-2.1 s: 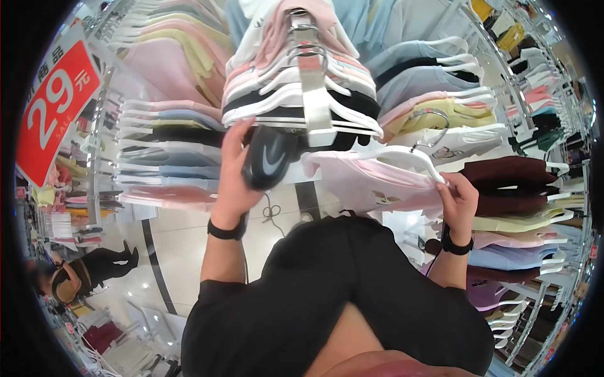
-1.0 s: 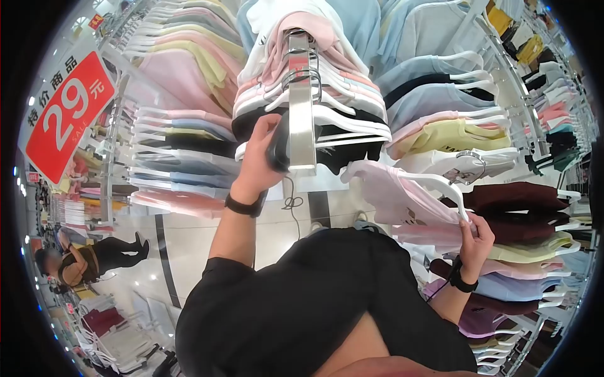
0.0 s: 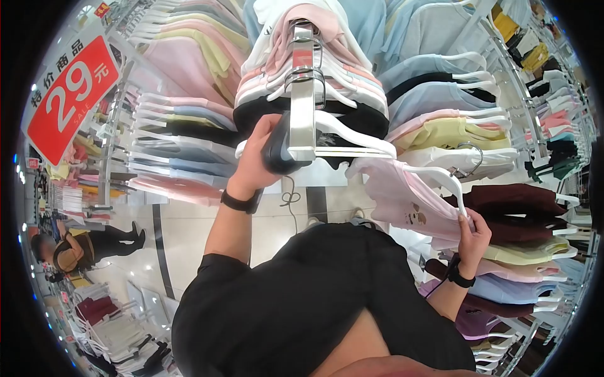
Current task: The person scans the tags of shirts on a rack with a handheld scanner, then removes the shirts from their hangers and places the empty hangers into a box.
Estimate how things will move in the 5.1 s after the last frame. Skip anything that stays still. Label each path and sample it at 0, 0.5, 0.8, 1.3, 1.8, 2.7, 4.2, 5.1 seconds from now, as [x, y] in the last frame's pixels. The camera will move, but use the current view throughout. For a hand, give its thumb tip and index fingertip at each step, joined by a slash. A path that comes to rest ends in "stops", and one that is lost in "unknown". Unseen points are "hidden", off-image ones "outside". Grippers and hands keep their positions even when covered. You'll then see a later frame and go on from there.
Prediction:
black handheld barcode scanner: [278, 149] [275, 154] [272, 156] [279, 168] [286, 171] [278, 208] [333, 283] [270, 233]
pale pink dog-print T-shirt on a hanger: [408, 200] [406, 199] [410, 201] [390, 175] [351, 141] [325, 158] [274, 114] [274, 114]
white plastic hanger with metal hook: [323, 139] [322, 142] [320, 147] [322, 165] [326, 160] [308, 141] stops
white plastic hanger with metal hook: [325, 131] [324, 134] [323, 138] [324, 154] [328, 149] [307, 131] stops
left hand: [299, 160]/[289, 118] [294, 162]/[290, 133] [289, 165]/[289, 140] [290, 178]/[289, 149] [293, 182]/[294, 152] [285, 206]/[284, 190] [340, 293]/[334, 277] [286, 243]/[279, 233]
right hand: [461, 217]/[466, 212] [459, 210]/[462, 205] [451, 207]/[454, 202] [423, 172]/[425, 166] [378, 125]/[380, 118] [387, 159]/[398, 158] [474, 343]/[458, 316] [394, 183]/[398, 178]

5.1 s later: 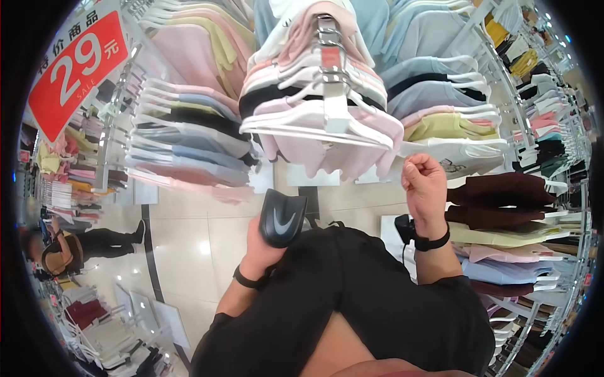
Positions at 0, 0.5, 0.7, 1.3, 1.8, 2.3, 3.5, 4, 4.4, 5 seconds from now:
black handheld barcode scanner: [282, 218] [246, 200] [246, 197] [254, 193] [264, 186] [261, 190] [293, 204] [363, 242] [276, 249] [307, 241]
white T-shirt with black lettering: [283, 19] [283, 19] [283, 19] outside outside [457, 30] [389, 215] [358, 234] [340, 245] [347, 265]
left hand: [298, 228]/[291, 217] [264, 207]/[254, 198] [264, 202]/[254, 195] [273, 196]/[262, 190] [282, 190]/[272, 183] [280, 197]/[270, 187] [316, 215]/[313, 192] [357, 266]/[353, 230] [294, 258]/[283, 248] [317, 256]/[302, 243]
right hand: [405, 164]/[407, 160] [390, 35]/[384, 39] outside outside [385, 11]/[379, 5] [537, 69]/[524, 38] [414, 209]/[413, 178] [350, 246]/[343, 230] [348, 239]/[338, 231] [369, 291]/[358, 285]

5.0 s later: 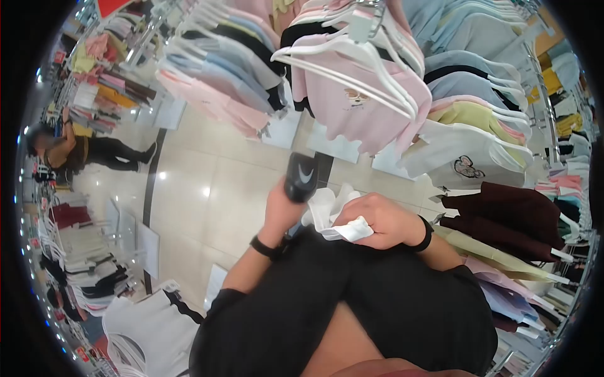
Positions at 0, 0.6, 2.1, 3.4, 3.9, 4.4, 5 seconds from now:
black handheld barcode scanner: [302, 176] [258, 221] [244, 202] [241, 145] [257, 162] [285, 210] [183, 202]
white T-shirt with black lettering: [335, 215] [295, 191] [295, 201] [275, 152] [311, 183] [344, 190] [302, 188]
white plastic hanger with metal hook: [349, 64] [349, 64] [346, 86] [332, 174] [346, 173] [362, 226] [281, 173]
left hand: [307, 196]/[297, 178] [280, 217]/[281, 208] [266, 210]/[256, 198] [260, 159]/[235, 137] [263, 181]/[239, 144] [289, 212]/[278, 177] [213, 202]/[196, 191]
right hand: [348, 240]/[338, 227] [400, 130]/[409, 116] [389, 139]/[391, 135] [375, 199]/[383, 188] [392, 199]/[396, 190] [368, 201]/[354, 185] [373, 187]/[374, 176]

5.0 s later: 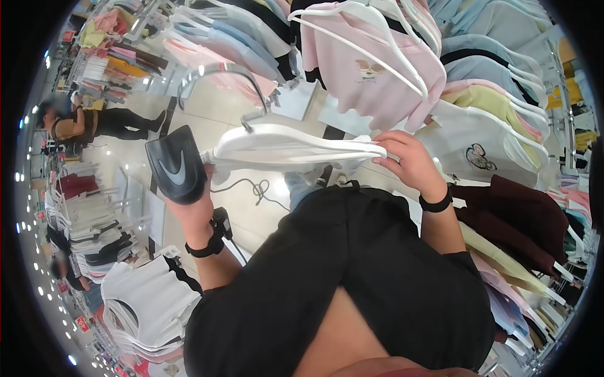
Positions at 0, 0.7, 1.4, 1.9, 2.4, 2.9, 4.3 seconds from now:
black handheld barcode scanner: [176, 165] [172, 171] [248, 154] [241, 125] [269, 104] [293, 82] [310, 46]
white T-shirt with black lettering: [297, 156] [295, 157] [334, 168] [347, 144] [344, 129] [351, 120] [432, 137]
white plastic hanger with metal hook: [278, 139] [276, 139] [338, 152] [361, 132] [350, 113] [361, 102] [463, 108]
white plastic hanger with metal hook: [365, 30] [365, 30] [365, 30] [365, 30] [365, 30] [365, 30] [368, 59]
left hand: [206, 166]/[190, 154] [206, 170]/[187, 161] [265, 162]/[254, 152] [261, 138]/[254, 123] [276, 122]/[269, 98] [295, 97]/[293, 73] [302, 60]/[315, 33]
right hand: [375, 161]/[377, 149] [390, 160]/[393, 151] [381, 177]/[383, 163] [408, 157]/[413, 149] [389, 137]/[394, 131] [389, 136]/[396, 127] [476, 174]/[480, 179]

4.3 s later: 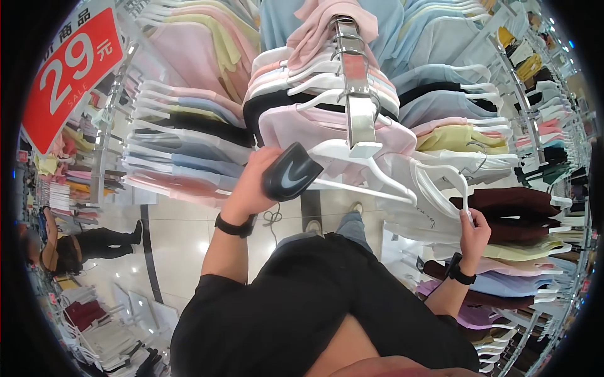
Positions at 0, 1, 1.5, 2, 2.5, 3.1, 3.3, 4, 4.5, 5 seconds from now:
black handheld barcode scanner: [292, 172] [292, 203] [290, 208] [290, 213] [291, 213] [285, 207] [286, 200] [288, 223] [303, 223] [313, 242]
white T-shirt with black lettering: [420, 203] [331, 161] [315, 155] [310, 149] [308, 150] [317, 160] stops
white plastic hanger with metal hook: [442, 172] [386, 134] [341, 134] [335, 129] stops
white plastic hanger with metal hook: [349, 165] [346, 183] [342, 179] [341, 175] [342, 175] [342, 174] [343, 168] [334, 154] stops
loose pink T-shirt: [328, 24] [328, 24] [328, 24] [328, 24] [328, 24] [328, 24] [328, 24] [335, 16] outside [548, 150]
left hand: [289, 188]/[292, 157] [287, 219]/[287, 191] [287, 221]/[285, 196] [289, 225]/[285, 201] [291, 227]/[289, 201] [289, 218]/[283, 194] [287, 207]/[283, 188] [299, 222]/[286, 200] [308, 225]/[301, 205] [318, 250]/[321, 229]
right hand: [463, 212]/[467, 211] [413, 166]/[414, 158] [398, 145]/[398, 137] [395, 141]/[393, 131] [388, 133]/[382, 130] [385, 125]/[383, 110] [389, 102]/[390, 85] [367, 19]/[363, 10] unknown

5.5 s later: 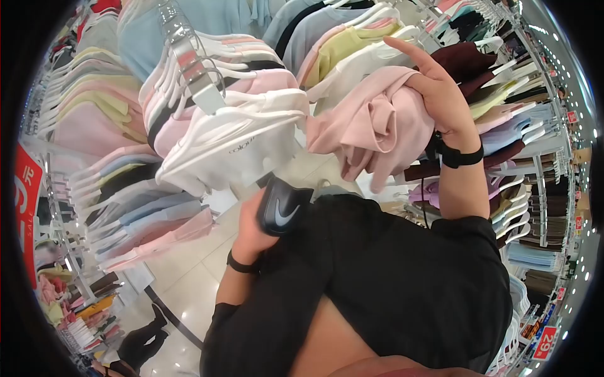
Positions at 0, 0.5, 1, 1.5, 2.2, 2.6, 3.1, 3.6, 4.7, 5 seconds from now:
black handheld barcode scanner: [282, 205] [303, 215] [371, 253] [384, 264] [384, 278] [380, 265] [371, 242] [353, 238] [250, 312] [241, 304]
loose pink T-shirt: [373, 123] [390, 155] [412, 223] [395, 236] [412, 208] [417, 211] [425, 220] [423, 211] [358, 222] [366, 216]
left hand: [293, 212]/[285, 194] [324, 216]/[303, 191] [388, 255]/[365, 223] [392, 267]/[387, 243] [394, 283]/[389, 264] [395, 265]/[375, 238] [386, 256]/[373, 229] [373, 249]/[359, 232] [271, 290]/[254, 291] [263, 283]/[246, 283]
right hand: [403, 73]/[383, 48] [429, 123]/[411, 100] [426, 214]/[413, 193] [415, 195]/[403, 188] [421, 173]/[397, 163] [437, 176]/[403, 165] [454, 189]/[419, 171] [447, 181]/[430, 169] [410, 161]/[398, 158] [413, 157]/[405, 164]

